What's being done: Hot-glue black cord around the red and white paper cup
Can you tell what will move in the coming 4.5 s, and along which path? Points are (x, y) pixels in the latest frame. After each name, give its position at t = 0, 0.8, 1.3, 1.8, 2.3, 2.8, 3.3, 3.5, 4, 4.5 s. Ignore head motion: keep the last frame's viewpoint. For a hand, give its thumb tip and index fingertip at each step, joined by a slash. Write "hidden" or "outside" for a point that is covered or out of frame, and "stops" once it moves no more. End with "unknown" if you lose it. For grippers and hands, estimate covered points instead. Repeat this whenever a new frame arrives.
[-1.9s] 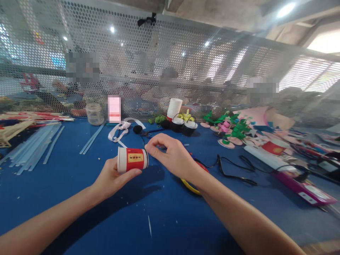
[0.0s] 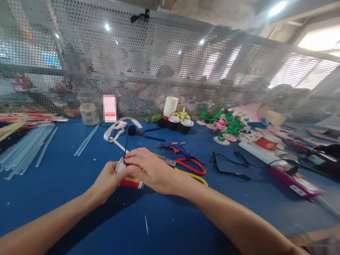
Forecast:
red and white paper cup: (130, 176) (127, 166) (124, 163) (122, 161) stops
blue hot glue gun: (176, 148) (175, 145) (180, 139) (168, 158) (169, 160) (169, 159) (169, 160) (170, 159) (171, 160) (171, 161)
left hand: (137, 167)/(135, 175) (132, 160)/(134, 166) (129, 155)/(131, 159) (127, 151)/(129, 156) (128, 154)/(129, 156) (128, 153)/(129, 155) (129, 154)/(130, 156) (129, 155)/(130, 157) (130, 157)/(130, 161) (130, 158)/(131, 162)
right hand: (125, 169)/(122, 170) (182, 151)/(181, 149) (173, 151)/(172, 152) (164, 167)/(168, 173) (165, 169)/(173, 177) (166, 169)/(173, 176) (166, 169)/(173, 176) (166, 168)/(175, 176) (168, 168)/(173, 175) (168, 169)/(167, 172)

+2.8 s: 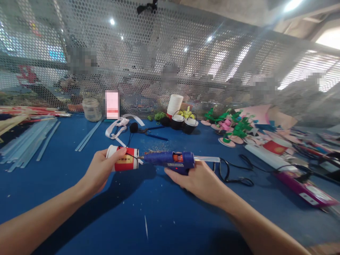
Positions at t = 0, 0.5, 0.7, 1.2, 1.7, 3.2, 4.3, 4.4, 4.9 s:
left hand: (129, 151)/(130, 153) (130, 151)/(131, 154) (130, 153)/(131, 155) (131, 155)/(131, 159) (131, 155)/(131, 160) (131, 161)/(133, 167) (132, 161)/(133, 166) (132, 160)/(132, 164) (131, 157)/(132, 161)
right hand: (168, 169)/(176, 177) (168, 169)/(175, 176) (168, 168)/(177, 177) (170, 168)/(176, 176) (170, 169)/(169, 173) (173, 170)/(182, 178) (176, 170)/(179, 178) (176, 171)/(175, 179) (173, 173)/(171, 176)

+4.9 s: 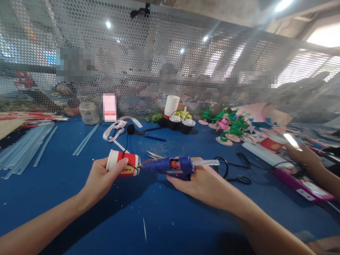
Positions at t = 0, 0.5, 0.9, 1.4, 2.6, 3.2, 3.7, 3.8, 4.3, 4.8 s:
red and white paper cup: (124, 164) (125, 165) (126, 167) (132, 175) (133, 176) (132, 175) (128, 170) stops
blue hot glue gun: (171, 166) (173, 160) (178, 142) (171, 141) (181, 147) stops
black cord: (123, 154) (125, 157) (126, 158) (133, 165) (133, 161) (133, 164) (146, 160) stops
left hand: (129, 160)/(130, 164) (130, 165)/(131, 172) (131, 168)/(134, 173) (138, 173)/(140, 179) (138, 176)/(139, 183) (138, 180)/(140, 183) (134, 165)/(136, 167) (133, 165)/(135, 167) (136, 167)/(136, 170) (136, 168)/(134, 174)
right hand: (170, 175)/(169, 178) (173, 170)/(176, 178) (167, 154)/(167, 158) (161, 148)/(162, 150) (128, 163)/(133, 170) (134, 168)/(136, 169) (144, 150)/(145, 147) (145, 149)/(143, 147) (144, 151)/(142, 150) (145, 154)/(141, 154)

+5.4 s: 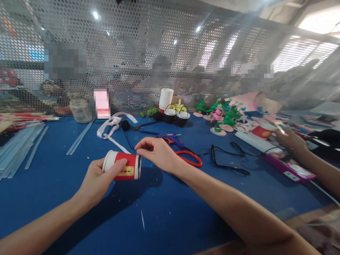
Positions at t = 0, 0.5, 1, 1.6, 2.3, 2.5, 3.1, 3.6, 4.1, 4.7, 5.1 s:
red and white paper cup: (122, 166) (122, 166) (116, 159) (118, 159) (118, 160) (117, 159) (119, 160) (118, 159) (117, 159) (115, 158) (120, 164)
black cord: (140, 157) (139, 156) (132, 153) (134, 153) (133, 153) (133, 153) (134, 155) (134, 154) (133, 153) (132, 154) (135, 153)
left hand: (126, 160)/(127, 162) (126, 159)/(127, 162) (122, 151)/(123, 152) (122, 153)/(125, 155) (122, 154)/(124, 156) (122, 153)/(125, 153) (122, 154)/(125, 155) (121, 155)/(123, 157) (120, 155)/(123, 156) (119, 147)/(126, 149) (127, 160)/(129, 161)
right hand: (138, 151)/(136, 151) (139, 152)/(135, 152) (136, 159)/(134, 160) (138, 159)/(136, 163) (138, 159)/(137, 164) (137, 159)/(134, 162) (138, 161)/(136, 164) (137, 161)/(135, 163) (136, 161)/(136, 163) (137, 164)/(135, 166) (139, 147)/(131, 146)

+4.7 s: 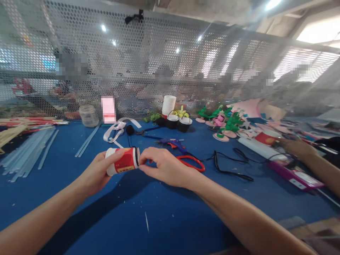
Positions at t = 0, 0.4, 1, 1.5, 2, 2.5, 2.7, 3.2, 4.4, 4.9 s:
red and white paper cup: (122, 160) (127, 166) (130, 170) (131, 173) (128, 169) (124, 163) (123, 162) (123, 162) (124, 162) (126, 164)
blue hot glue gun: (174, 145) (174, 145) (174, 145) (174, 145) (172, 141) (168, 150) (165, 161) (163, 164) (166, 161) (166, 159)
black cord: (138, 157) (141, 156) (132, 161) (127, 163) (126, 158) (128, 157) (128, 155) (128, 155) (123, 156) (125, 157)
left hand: (126, 149)/(132, 152) (133, 162)/(135, 163) (137, 168)/(137, 174) (139, 169)/(136, 177) (135, 163)/(136, 171) (131, 157)/(132, 165) (129, 155)/(131, 163) (129, 156)/(132, 163) (131, 164)/(121, 178) (132, 167)/(119, 180)
right hand: (143, 166)/(141, 168) (145, 150)/(137, 149) (137, 151)/(125, 149) (144, 149)/(136, 145) (177, 146)/(176, 142) (163, 161)/(163, 163) (162, 169)/(166, 172) (162, 169)/(168, 174) (166, 167)/(169, 171) (166, 165)/(171, 169)

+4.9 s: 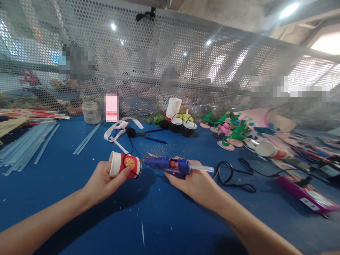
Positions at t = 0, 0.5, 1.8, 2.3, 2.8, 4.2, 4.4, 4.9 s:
blue hot glue gun: (168, 165) (168, 168) (169, 165) (168, 168) (166, 173) (179, 151) stops
black cord: (125, 159) (124, 157) (125, 159) (123, 158) (129, 160) (127, 158) (128, 159) (143, 160)
left hand: (131, 170)/(117, 183) (132, 165)/(126, 178) (130, 170)/(118, 183) (132, 165)/(125, 176) (131, 162)/(130, 170) (134, 175)/(133, 185) (134, 178)/(136, 183) (135, 167)/(134, 168)
right hand: (167, 170)/(173, 176) (168, 175)/(172, 180) (169, 172)/(174, 178) (170, 176)/(173, 181) (169, 180)/(175, 187) (122, 164)/(126, 162) (127, 165)/(130, 167) (141, 149)/(138, 146)

